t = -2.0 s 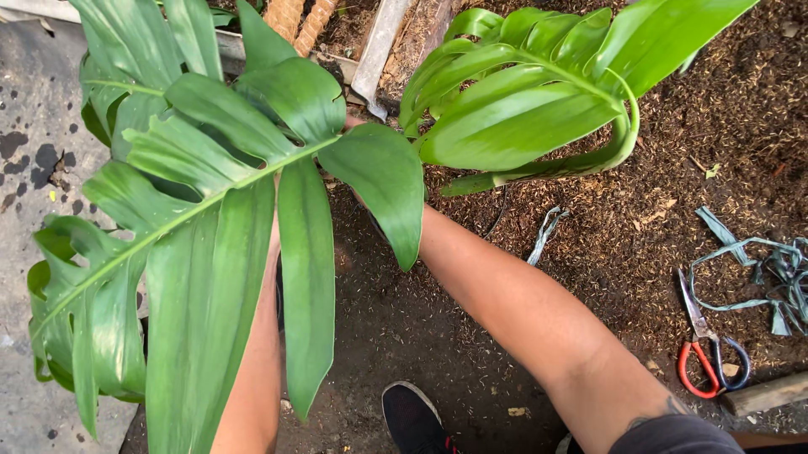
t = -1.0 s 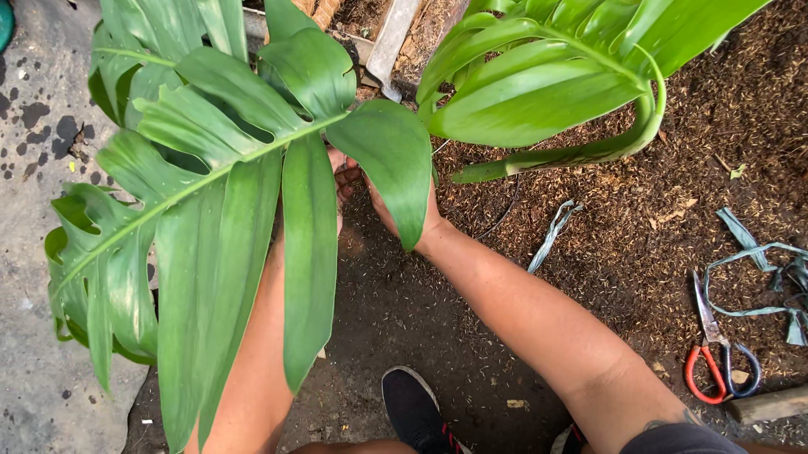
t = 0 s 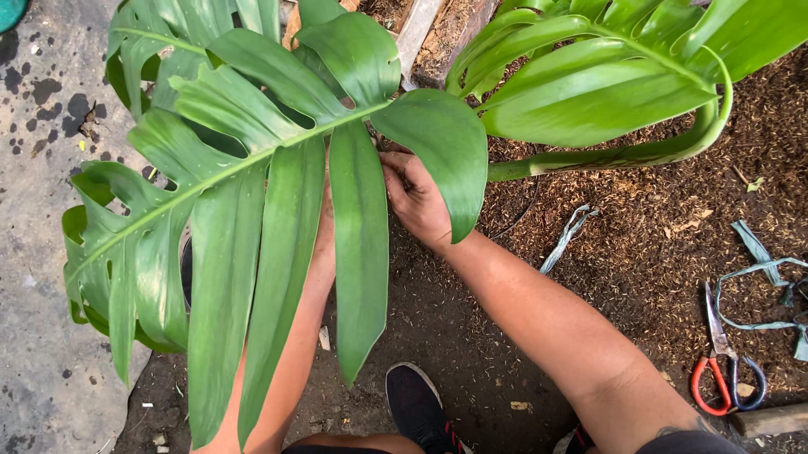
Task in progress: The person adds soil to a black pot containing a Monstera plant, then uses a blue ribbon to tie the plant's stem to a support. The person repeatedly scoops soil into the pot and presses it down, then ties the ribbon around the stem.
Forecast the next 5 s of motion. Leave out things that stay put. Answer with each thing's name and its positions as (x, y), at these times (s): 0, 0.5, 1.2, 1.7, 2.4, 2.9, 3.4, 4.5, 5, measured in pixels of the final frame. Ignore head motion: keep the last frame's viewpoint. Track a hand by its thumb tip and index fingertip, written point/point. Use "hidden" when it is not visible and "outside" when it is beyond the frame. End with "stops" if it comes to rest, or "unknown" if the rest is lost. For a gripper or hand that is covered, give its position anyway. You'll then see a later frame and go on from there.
left hand: (373, 167)/(365, 143) (365, 148)/(367, 145) (351, 151)/(362, 146) (343, 158)/(366, 144) (370, 153)/(371, 160) (355, 148)/(362, 153) (356, 147)/(361, 148) (372, 153)/(365, 146) (368, 156)/(364, 159)
right hand: (381, 168)/(380, 156) (377, 180)/(380, 166) (381, 152)/(366, 151) (386, 147)/(378, 138) (380, 147)/(376, 144) (375, 145)/(375, 142) (380, 139)/(377, 130) (381, 155)/(376, 139) (374, 170)/(366, 163)

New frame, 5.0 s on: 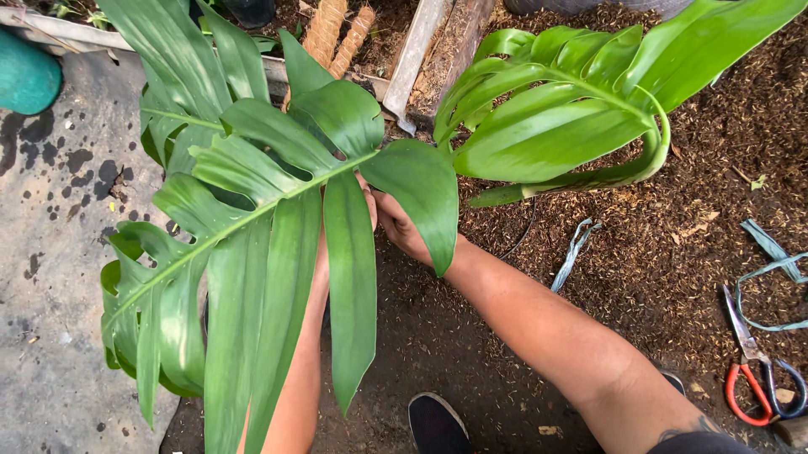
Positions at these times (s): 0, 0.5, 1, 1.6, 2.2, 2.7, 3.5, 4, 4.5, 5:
left hand: (370, 190)/(366, 194) (366, 197)/(355, 177) (354, 188)/(354, 178) (344, 180)/(352, 173) (344, 187)/(349, 172) (337, 175)/(344, 160) (353, 193)/(353, 183) (342, 175)/(349, 163) (358, 192)/(359, 187) (355, 195)/(354, 186)
right hand: (376, 204)/(367, 198) (378, 201)/(364, 184) (381, 190)/(369, 180) (392, 183)/(380, 158) (370, 179)/(361, 166) (362, 180)/(364, 153) (381, 189)/(375, 171) (386, 186)/(381, 167) (388, 188)/(370, 163) (386, 187)/(371, 163)

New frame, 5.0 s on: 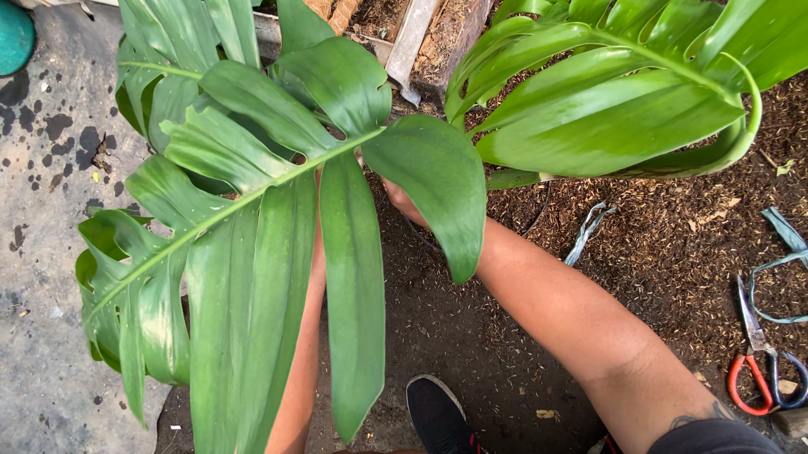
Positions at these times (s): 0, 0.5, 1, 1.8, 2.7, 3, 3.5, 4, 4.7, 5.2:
Monstera plant with large split leaves: (398, 154) (396, 154) (390, 154) (389, 151) (391, 152) (389, 154) (389, 151) (384, 146) (380, 137) (371, 128)
left hand: (354, 172)/(352, 163) (355, 172)/(350, 157) (351, 167)/(343, 147) (352, 160)/(347, 144) (351, 156)/(349, 142) (352, 152)/(351, 139) (406, 186)/(403, 174) (438, 174)/(440, 179) (437, 161)/(435, 154) (425, 156)/(435, 146)
right hand: (388, 166)/(372, 140) (387, 163)/(376, 143) (384, 166)/(366, 149) (386, 155)/(358, 145) (396, 180)/(390, 168) (402, 192)/(394, 183) (448, 234)/(444, 214) (475, 152)/(474, 137) (485, 140)/(483, 128) (442, 136)/(441, 131)

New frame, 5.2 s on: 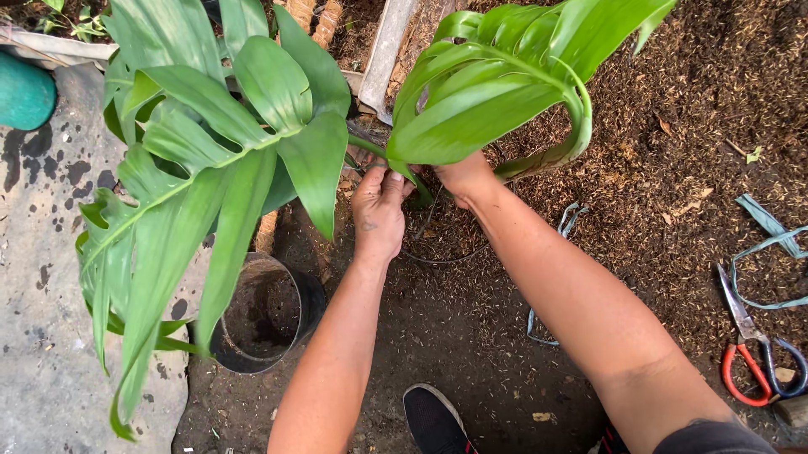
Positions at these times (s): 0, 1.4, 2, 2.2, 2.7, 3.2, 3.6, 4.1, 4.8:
Monstera plant with large split leaves: (347, 149) (361, 164) (369, 158) (380, 153) (374, 155) (381, 157) (384, 159) (383, 158) (389, 145)
thin pale blue tying ribbon: hidden (457, 179) (394, 173) hidden hidden hidden hidden hidden (455, 150)
left hand: (399, 170)/(407, 160) (442, 175)/(450, 176) (474, 148)/(478, 146) (477, 141)/(484, 142) (473, 144)/(476, 147) (507, 182)/(493, 156) (518, 184)/(493, 156) (574, 169)/(550, 134) (566, 155)/(539, 131)
right hand: (415, 151)/(414, 146) (529, 199)/(530, 152) (535, 173)/(521, 161) (535, 129)/(527, 137) (494, 141)/(499, 142) (540, 123)/(537, 103) (543, 135)/(535, 126) (571, 115)/(577, 100) (593, 124)/(585, 110)

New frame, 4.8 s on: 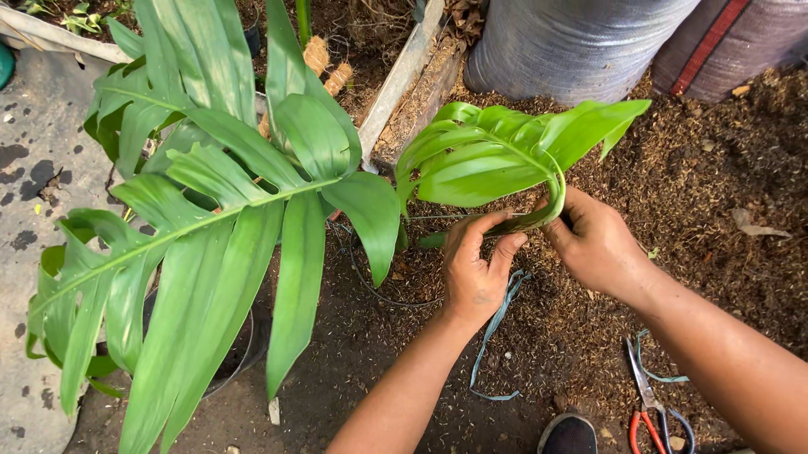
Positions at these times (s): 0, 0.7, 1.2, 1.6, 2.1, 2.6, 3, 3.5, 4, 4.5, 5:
Monstera plant with large split leaves: (381, 202) (377, 203) (377, 205) (374, 204) (380, 205) (390, 203) (396, 197) (381, 204) (399, 200) (401, 198) (408, 199)
thin pale blue tying ribbon: (436, 217) (435, 219) (435, 220) (434, 221) (437, 223) (452, 222) (455, 224) (434, 225) hidden hidden hidden
left hand: (521, 237)/(504, 215) (506, 240)/(484, 224) (478, 240)/(471, 224) (468, 241)/(466, 222) (475, 245)/(462, 222) (477, 247)/(466, 226) (477, 246)/(468, 227) (465, 247)/(452, 225) (461, 249)/(454, 241) (455, 251)/(449, 240) (450, 262)/(448, 234)
right hand: (542, 217)/(536, 206) (538, 231)/(534, 220) (533, 229)/(532, 229) (521, 230)/(518, 230) (503, 232)/(503, 234) (508, 228)/(511, 227) (500, 241)/(496, 244) (480, 239)/(476, 243) (487, 244)/(480, 250) (478, 255)/(474, 257) (491, 252)/(486, 256)

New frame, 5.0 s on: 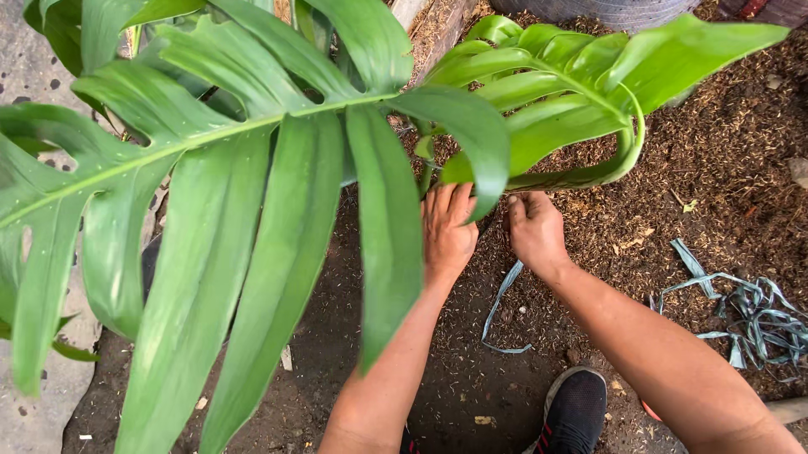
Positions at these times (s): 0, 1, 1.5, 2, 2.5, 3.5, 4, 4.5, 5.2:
Monstera plant with large split leaves: (423, 139) (417, 136) (419, 134) (408, 137) (405, 148) (395, 150) (393, 155) (384, 156) (380, 153)
left hand: (468, 211)/(467, 179) (477, 201)/(474, 188) (472, 181)/(470, 181) (467, 194)/(465, 169) (474, 196)/(468, 177) (464, 193)/(452, 181) (463, 195)/(453, 182) (457, 192)/(447, 175) (453, 186)/(447, 171)
right hand: (512, 200)/(507, 204) (474, 202)/(482, 207) (504, 207)/(508, 206) (491, 171)/(469, 124) (495, 182)/(467, 141) (491, 179)/(466, 136) (496, 194)/(465, 157) (502, 143)/(482, 104) (475, 118)/(457, 75)

